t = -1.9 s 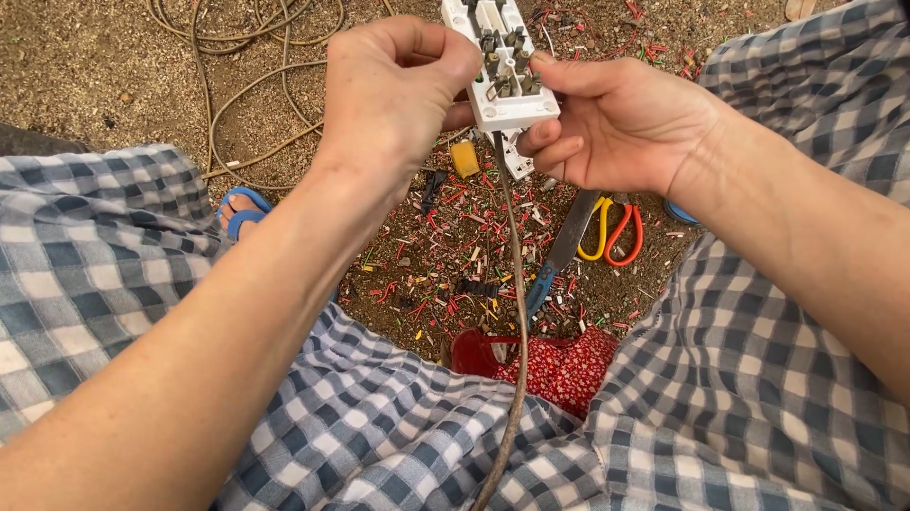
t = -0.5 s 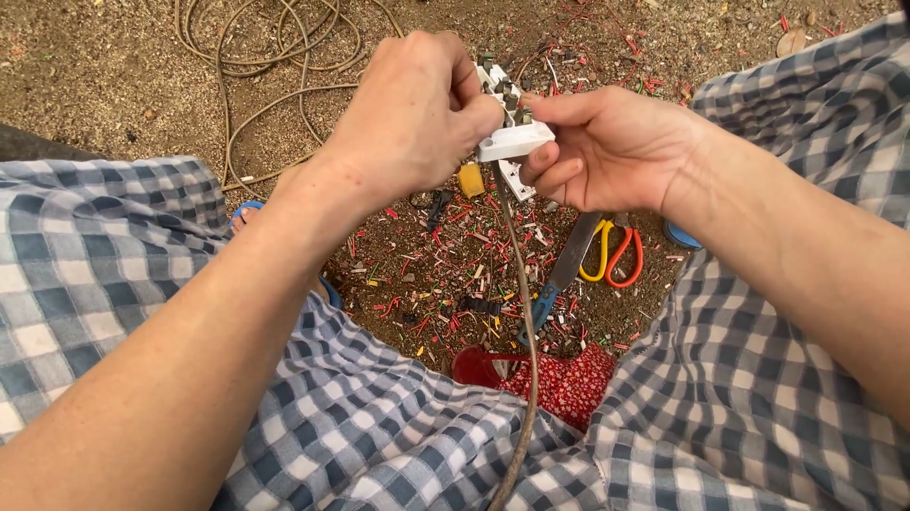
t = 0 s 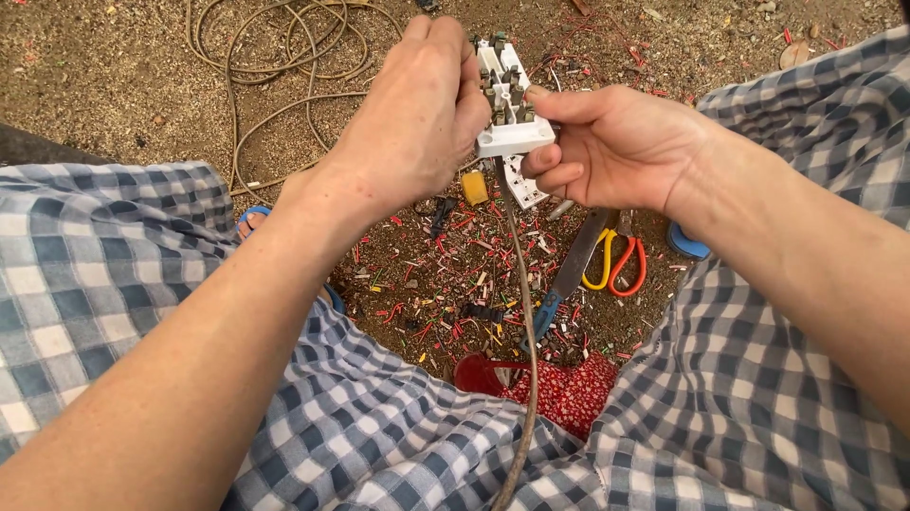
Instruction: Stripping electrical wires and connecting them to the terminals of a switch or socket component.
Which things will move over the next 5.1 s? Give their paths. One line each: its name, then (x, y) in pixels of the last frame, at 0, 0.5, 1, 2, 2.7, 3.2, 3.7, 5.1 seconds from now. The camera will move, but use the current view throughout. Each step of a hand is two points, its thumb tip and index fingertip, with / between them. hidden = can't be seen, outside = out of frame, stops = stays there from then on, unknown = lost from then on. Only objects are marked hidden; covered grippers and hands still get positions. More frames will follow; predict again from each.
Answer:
white switch base with metal terminals: (508, 97) (520, 113) (524, 108) (526, 90) stops
left hand: (467, 92)/(463, 87) (483, 104)/(487, 93) (483, 96)/(486, 87) (492, 67)/(502, 79) (490, 88)/(492, 84) (471, 92)/(476, 96) (480, 95)/(474, 108) (486, 72)/(489, 67)
right hand: (537, 103)/(530, 111) (544, 106)/(530, 121) (548, 98)/(531, 110) (559, 77)/(532, 88) (557, 92)/(535, 94) (550, 89)/(528, 92) (546, 90)/(530, 96) (552, 91)/(530, 89)

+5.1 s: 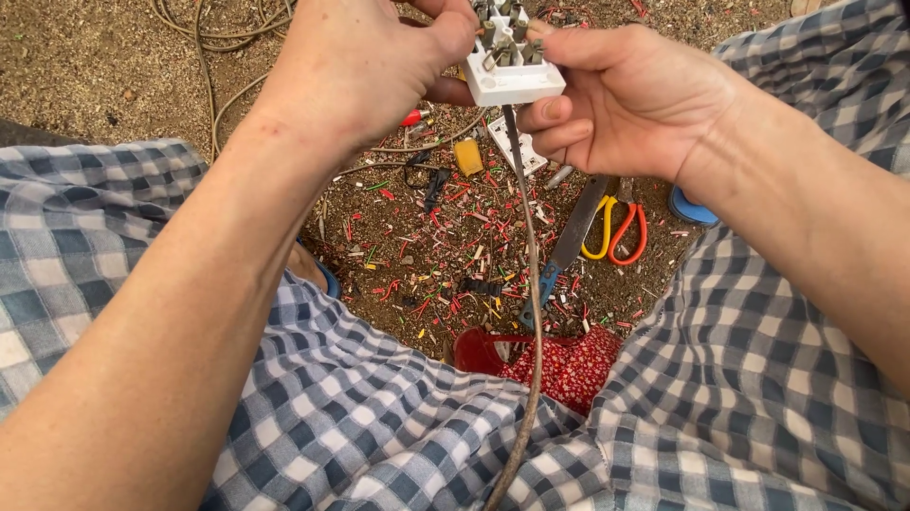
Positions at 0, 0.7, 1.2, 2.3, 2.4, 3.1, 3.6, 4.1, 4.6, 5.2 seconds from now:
white switch base with metal terminals: (508, 45) (507, 44) (502, 50) (505, 31) (502, 36) (493, 47) (489, 43) (487, 49) stops
left hand: (468, 21)/(473, 16) (459, 30)/(464, 34) (454, 51)/(456, 50) (437, 36)/(453, 36) (443, 35)/(452, 37) (443, 52)/(448, 46) (440, 31)/(451, 32) (444, 41)/(456, 46) (445, 45)/(459, 49) (442, 55)/(457, 51)
right hand: (543, 42)/(518, 42) (540, 35)/(517, 42) (530, 49)/(503, 56) (543, 27)/(511, 30) (540, 29)/(517, 35) (525, 49)/(499, 56) (524, 52)/(497, 59) (517, 56)/(493, 65) (521, 67)/(497, 78) (518, 72)/(492, 83)

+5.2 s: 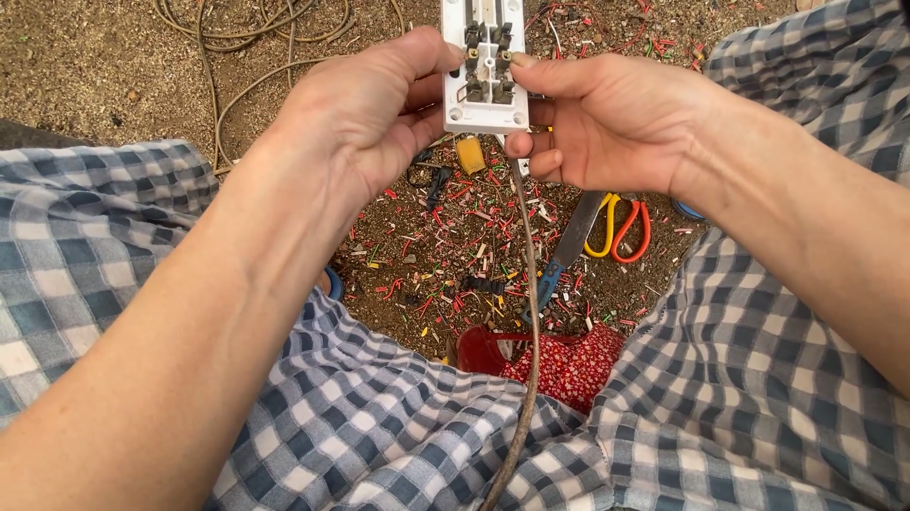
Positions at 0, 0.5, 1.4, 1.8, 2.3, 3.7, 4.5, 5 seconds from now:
white switch base with metal terminals: (483, 57) (485, 60) (487, 60) (493, 63) (495, 77) stops
grey electrical cable: (535, 322) (535, 322) (537, 324) (541, 326) (556, 331) (543, 330) stops
left hand: (441, 58)/(456, 53) (445, 63)/(458, 57) (443, 57)/(454, 57) (448, 68)/(460, 63) (459, 100)/(472, 98) (464, 92)/(481, 87) (462, 98)/(473, 98) (462, 93)/(470, 90)
right hand: (518, 73)/(492, 85) (519, 75)/(498, 89) (523, 73)/(499, 87) (527, 75)/(508, 90) (526, 92)/(510, 107) (525, 87)/(502, 112) (521, 99)/(503, 118) (524, 89)/(504, 114)

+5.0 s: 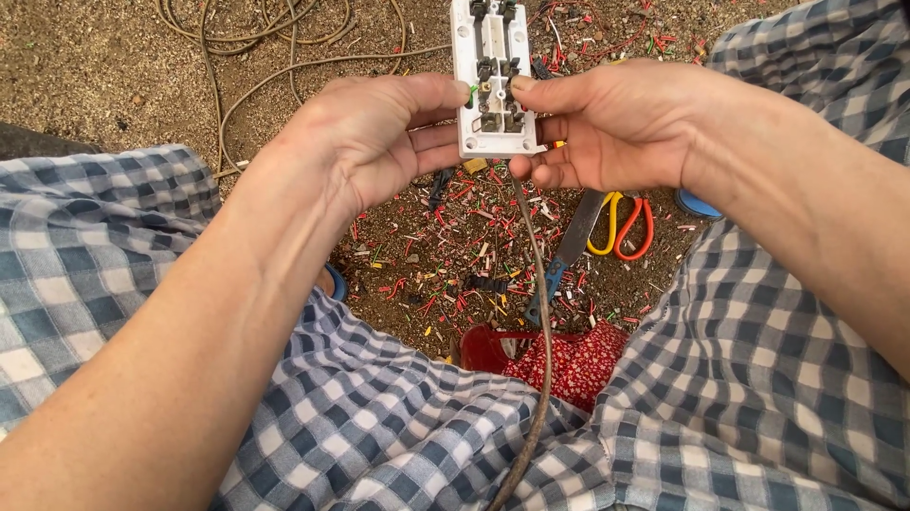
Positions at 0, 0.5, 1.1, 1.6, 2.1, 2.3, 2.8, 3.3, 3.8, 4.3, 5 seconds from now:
white switch base with metal terminals: (493, 77) (491, 85) (483, 57) (489, 66) (483, 49) (476, 38) (475, 42) (483, 54) (487, 51) (484, 51) (477, 50)
grey electrical cable: (546, 329) (553, 334) (550, 321) (558, 327) (554, 316) stops
left hand: (456, 94)/(465, 91) (463, 103)/(477, 93) (449, 66)/(468, 58) (457, 77)/(482, 56) (448, 57)/(469, 52) (435, 50)/(459, 43) (436, 51)/(459, 28) (447, 62)/(463, 41) (454, 56)/(470, 39) (451, 55)/(457, 42) (439, 56)/(453, 29)
right hand: (519, 89)/(500, 114) (518, 100)/(497, 120) (525, 62)/(489, 75) (525, 72)/(499, 96) (529, 46)/(497, 60) (533, 24)/(503, 40) (523, 37)/(504, 50) (522, 52)/(503, 54) (529, 51)/(507, 49) (528, 38)/(505, 43) (520, 39)/(504, 39)

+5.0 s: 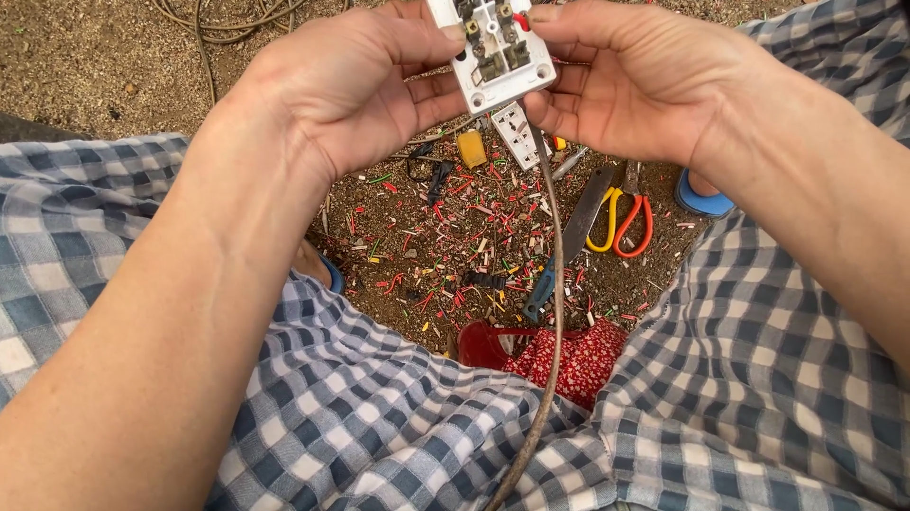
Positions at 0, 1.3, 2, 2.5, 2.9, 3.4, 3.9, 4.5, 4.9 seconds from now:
white switch base with metal terminals: (492, 37) (458, 26) (461, 35) (420, 32) (455, 51) (419, 67) (417, 67) (419, 58) (433, 47)
grey electrical cable: (559, 309) (545, 300) (558, 293) (526, 280) (548, 300) (526, 278) (517, 253) (525, 271) (534, 304)
clear tester screwdriver: (569, 163) (569, 163) (569, 163) (569, 163) (569, 163) (569, 163) (576, 89) (557, 200) (557, 200)
left hand: (453, 42)/(468, 15) (415, 31)/(435, 16) (417, 36)/(438, 20) outside (411, 52)/(427, 35) (370, 62)/(381, 38) (365, 57)/(379, 44) (378, 60)/(404, 49) (400, 62)/(422, 36)
right hand: (538, 26)/(520, 27) (694, 30)/(680, 41) (660, 217)/(657, 226) (609, 230)/(608, 241) (606, 215)/(608, 227) (590, 165)/(586, 146) (580, 168)/(589, 169) (509, 114)/(503, 125) (481, 36)/(457, 74)

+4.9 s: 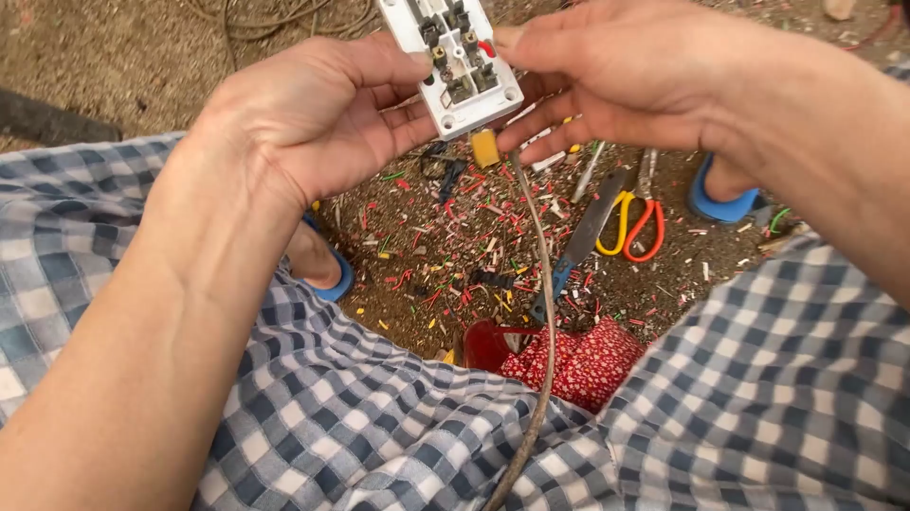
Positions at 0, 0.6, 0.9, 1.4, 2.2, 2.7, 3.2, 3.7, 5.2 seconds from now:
white switch base with metal terminals: (451, 54) (486, 64) (469, 60) (493, 69) (489, 66) (482, 71) (488, 70) (489, 70) (495, 68)
grey electrical cable: (550, 319) (559, 340) (555, 336) (562, 341) (553, 341) (556, 345) stops
left hand: (417, 70)/(440, 43) (459, 83)/(480, 59) (451, 87)/(462, 69) (472, 91)/(472, 84) (477, 98)/(482, 85) (476, 100)/(484, 92) (472, 92)/(474, 82) (471, 92)/(480, 79) (469, 83)/(492, 82)
right hand: (501, 43)/(474, 81) (528, 66)/(497, 86) (495, 95)/(479, 81) (499, 118)/(500, 102) (512, 110)/(510, 97) (503, 122)/(490, 101) (498, 116)/(495, 102) (504, 113)/(510, 95) (502, 103)/(520, 91)

